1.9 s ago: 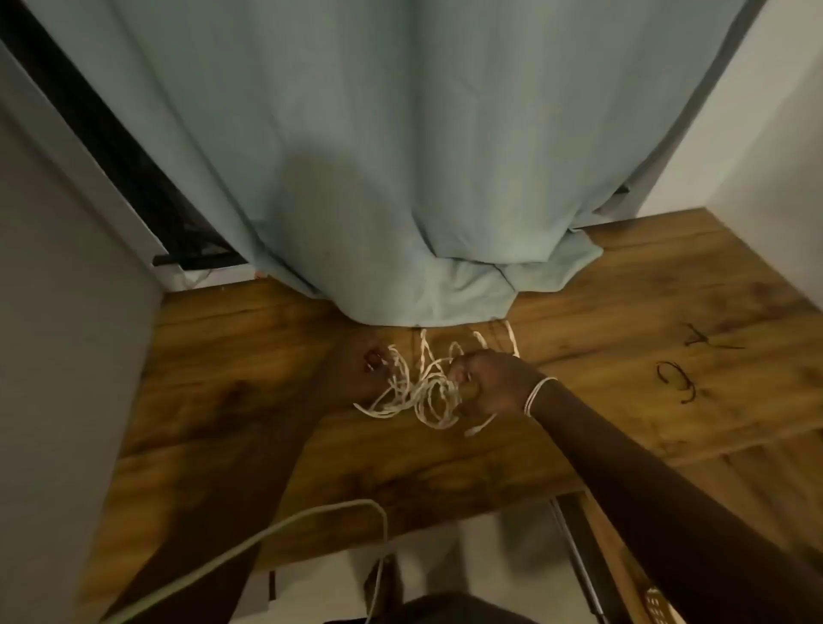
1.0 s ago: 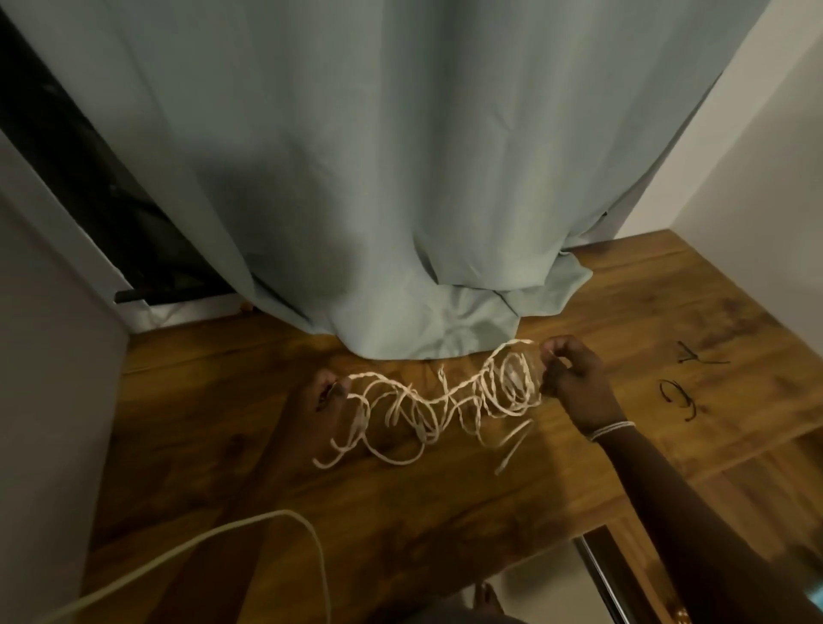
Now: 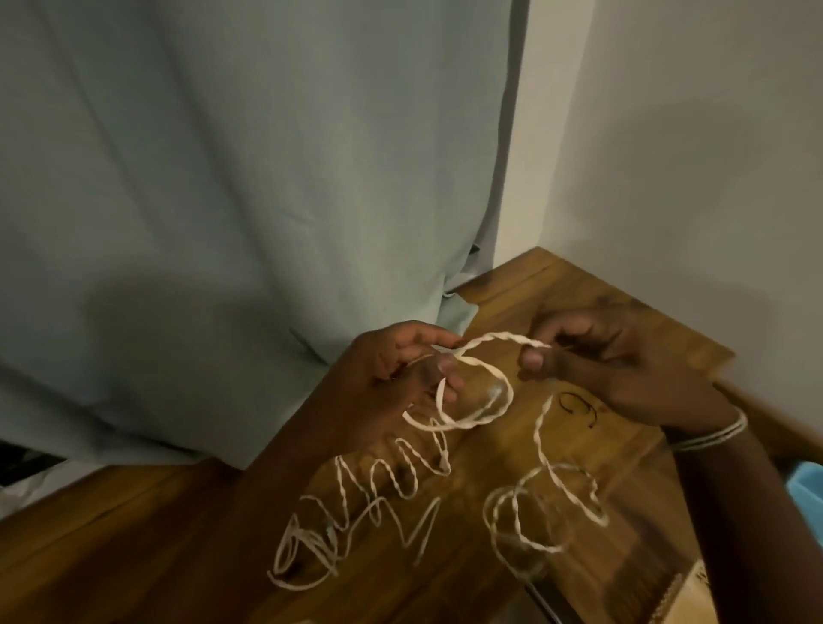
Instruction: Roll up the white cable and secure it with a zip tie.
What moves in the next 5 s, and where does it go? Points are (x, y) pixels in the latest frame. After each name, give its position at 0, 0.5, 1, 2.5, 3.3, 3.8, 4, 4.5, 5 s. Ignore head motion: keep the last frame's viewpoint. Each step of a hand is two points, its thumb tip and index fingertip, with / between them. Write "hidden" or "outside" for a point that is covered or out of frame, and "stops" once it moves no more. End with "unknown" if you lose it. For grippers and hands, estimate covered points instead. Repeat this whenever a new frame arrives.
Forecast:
white twisted cable: (486, 386) (536, 340) (503, 312) (518, 298) (542, 180) (609, 287) (563, 175) (500, 167) (428, 255)
left hand: (454, 356)/(464, 347) (484, 313)/(500, 339) (468, 247)/(504, 264) (554, 121)/(568, 63) (548, 49)/(559, 117) (539, 190)/(519, 243) (533, 145)/(532, 189) (423, 104)/(432, 139) (405, 92)/(439, 125)
right hand: (527, 345)/(521, 360) (556, 308)/(536, 297) (570, 268)/(571, 255) (540, 269)/(516, 272) (545, 221)/(542, 245) (555, 205)/(546, 184) (537, 195)/(538, 169) (570, 153)/(527, 164) (421, 289)/(425, 314)

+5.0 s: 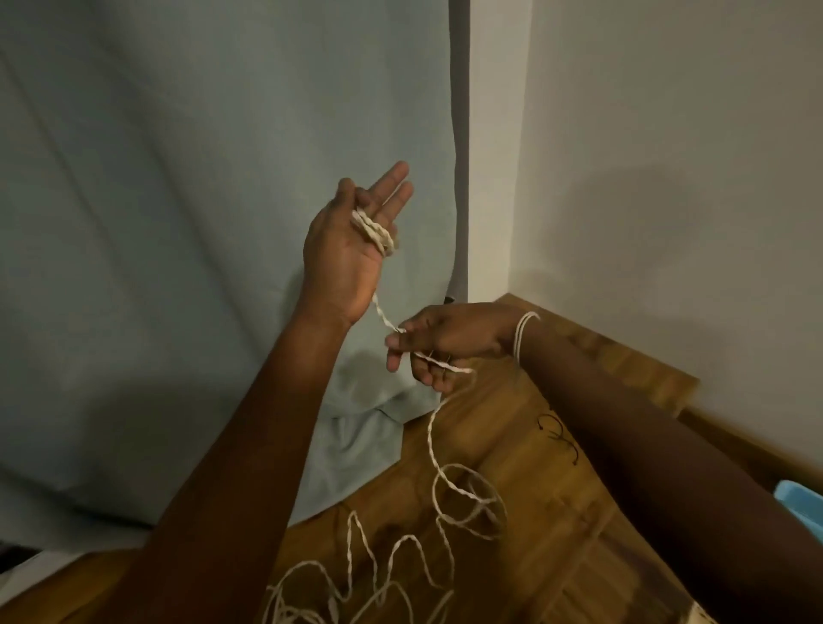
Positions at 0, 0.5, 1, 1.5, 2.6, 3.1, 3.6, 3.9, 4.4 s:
white twisted cable: (392, 315) (402, 307) (319, 216) (354, 217) (347, 199) (317, 162) (299, 171) (314, 170) (333, 178)
left hand: (360, 186)/(389, 211) (380, 240)/(383, 268) (259, 153)/(282, 170) (307, 151)/(335, 174) (296, 126)/(331, 137) (259, 88)/(300, 90) (245, 105)/(274, 125) (263, 105)/(297, 126) (250, 78)/(288, 111)
right hand: (389, 346)/(396, 368) (417, 282)/(411, 279) (395, 477)/(391, 456) (427, 460)/(427, 467) (500, 474)/(498, 484) unknown

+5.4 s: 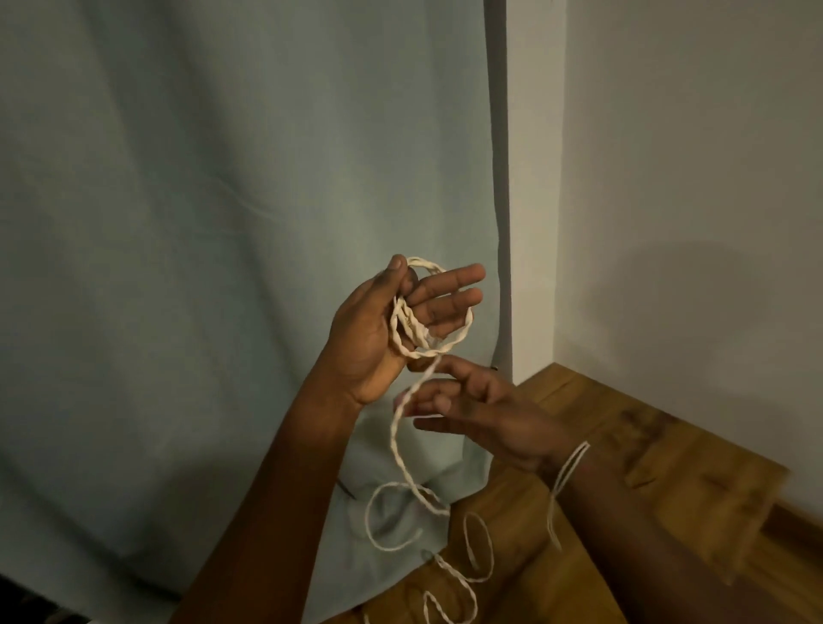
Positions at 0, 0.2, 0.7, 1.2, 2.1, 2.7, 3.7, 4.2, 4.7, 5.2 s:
white twisted cable: (424, 335) (415, 334) (429, 360) (416, 348) (409, 414) (410, 478) (569, 481) (577, 477) (549, 471) (519, 444)
black zip tie: (641, 546) (641, 546) (641, 546) (641, 546) (641, 546) (641, 546) (641, 546) (641, 546) (641, 528) (528, 460)
left hand: (404, 261)/(428, 295) (391, 269)/(405, 306) (444, 355)/(437, 385) (445, 352)/(459, 348) (433, 429)/(453, 419) (424, 491)/(429, 466) (592, 444)/(581, 479) (559, 444)/(573, 460) (529, 438)/(538, 455) (494, 425)/(510, 434)
right hand: (430, 399)/(411, 376) (463, 344)/(449, 359) (471, 368)/(479, 371) (441, 542)/(430, 529) (409, 493)/(408, 518) (406, 473)/(409, 455) (577, 418)/(571, 463) (620, 463)/(627, 485) (634, 521)/(642, 536) (535, 468)/(537, 487)

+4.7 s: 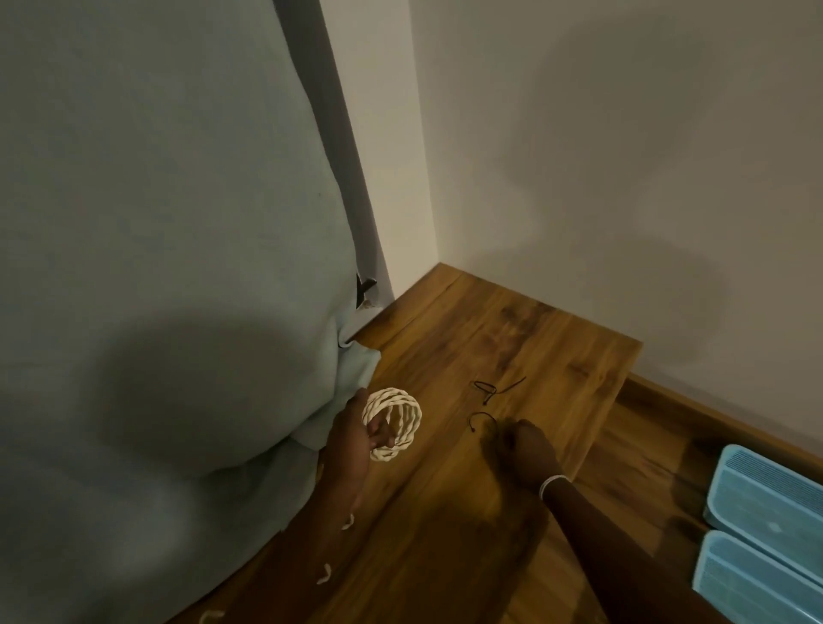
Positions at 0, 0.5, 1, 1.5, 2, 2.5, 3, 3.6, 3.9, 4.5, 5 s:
white twisted cable: (391, 422) (343, 408) (305, 413) (281, 425) (263, 425) (257, 432) (266, 435) (268, 430) (269, 434) (281, 443) (288, 455)
black zip tie: (502, 440) (346, 433) (287, 397) (262, 401) (265, 416) (281, 407) (299, 412) (303, 407) (306, 413) (308, 416) (310, 430)
left hand: (364, 391)/(382, 402) (308, 393)/(335, 395) (277, 399)/(281, 438) (258, 405)/(276, 406) (258, 400)/(273, 400) (280, 405)/(273, 388) (292, 412)/(298, 399) (293, 404)/(298, 391) (295, 410)/(304, 396) (299, 406)/(307, 397) (302, 414)/(305, 390)
right hand: (495, 434)/(502, 448) (354, 441)/(353, 468) (296, 423)/(270, 425) (274, 432)/(258, 432) (276, 444)/(265, 435) (296, 419)/(294, 400) (308, 414)/(301, 401) (308, 409)/(298, 396) (314, 409)/(311, 399) (317, 405)/(305, 414) (321, 416)/(302, 429)

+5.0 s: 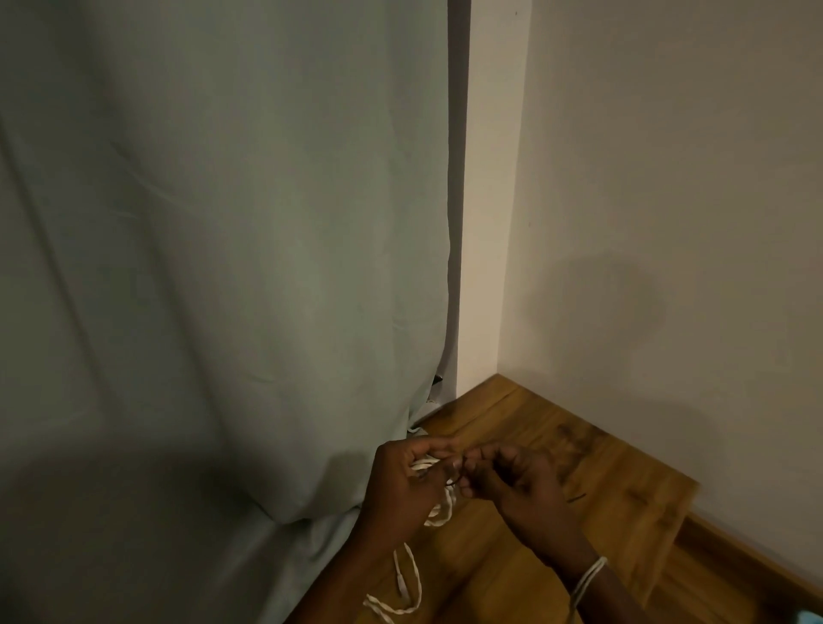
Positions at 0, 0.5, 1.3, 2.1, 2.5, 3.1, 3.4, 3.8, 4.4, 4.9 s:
white twisted cable: (437, 489) (447, 501) (440, 483) (446, 490) (453, 499) (435, 521) (443, 515) (492, 538) outside outside
black zip tie: (459, 471) (469, 464) (459, 441) (462, 443) (461, 445) (439, 455) (439, 455) hidden hidden hidden
left hand: (453, 457)/(457, 439) (466, 457)/(475, 444) (452, 440)/(453, 443) (457, 445)/(459, 451) (455, 447)/(460, 452) (432, 441)/(445, 443) (433, 440)/(448, 443) (492, 473)/(497, 464) outside outside
right hand: (474, 459)/(461, 466) (470, 452)/(471, 466) (474, 424)/(459, 429) (474, 419)/(460, 435) (472, 430)/(457, 435) (447, 472)/(437, 458) (440, 488)/(433, 457) (500, 489)/(497, 482) outside outside

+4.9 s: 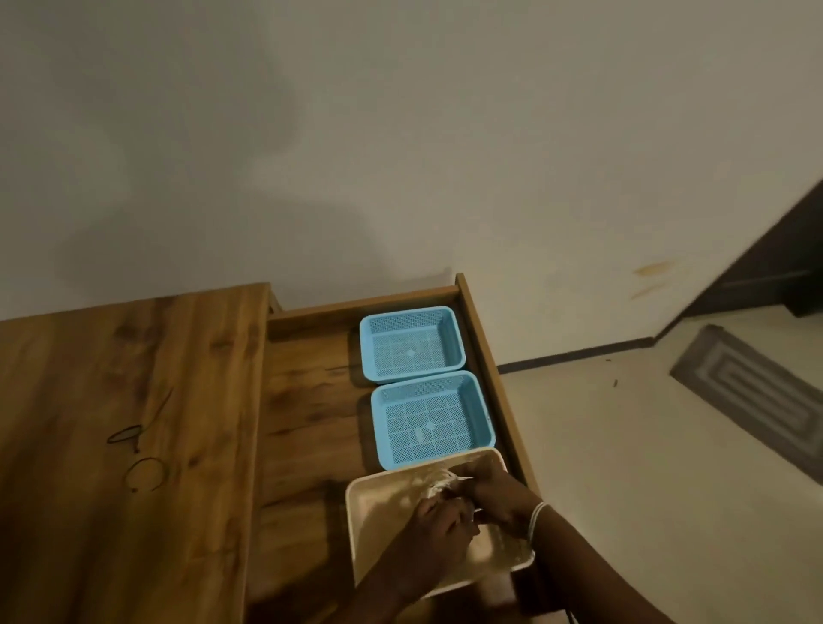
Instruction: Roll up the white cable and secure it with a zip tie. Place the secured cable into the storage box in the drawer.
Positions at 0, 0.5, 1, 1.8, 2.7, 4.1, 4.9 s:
left hand: (472, 542)/(474, 533) (425, 506)/(428, 483) (448, 503)/(445, 513) (396, 532)/(392, 535) outside unknown
right hand: (452, 487)/(444, 491) (465, 469)/(452, 475) (462, 495)/(456, 489) (411, 478)/(417, 482) outside unknown

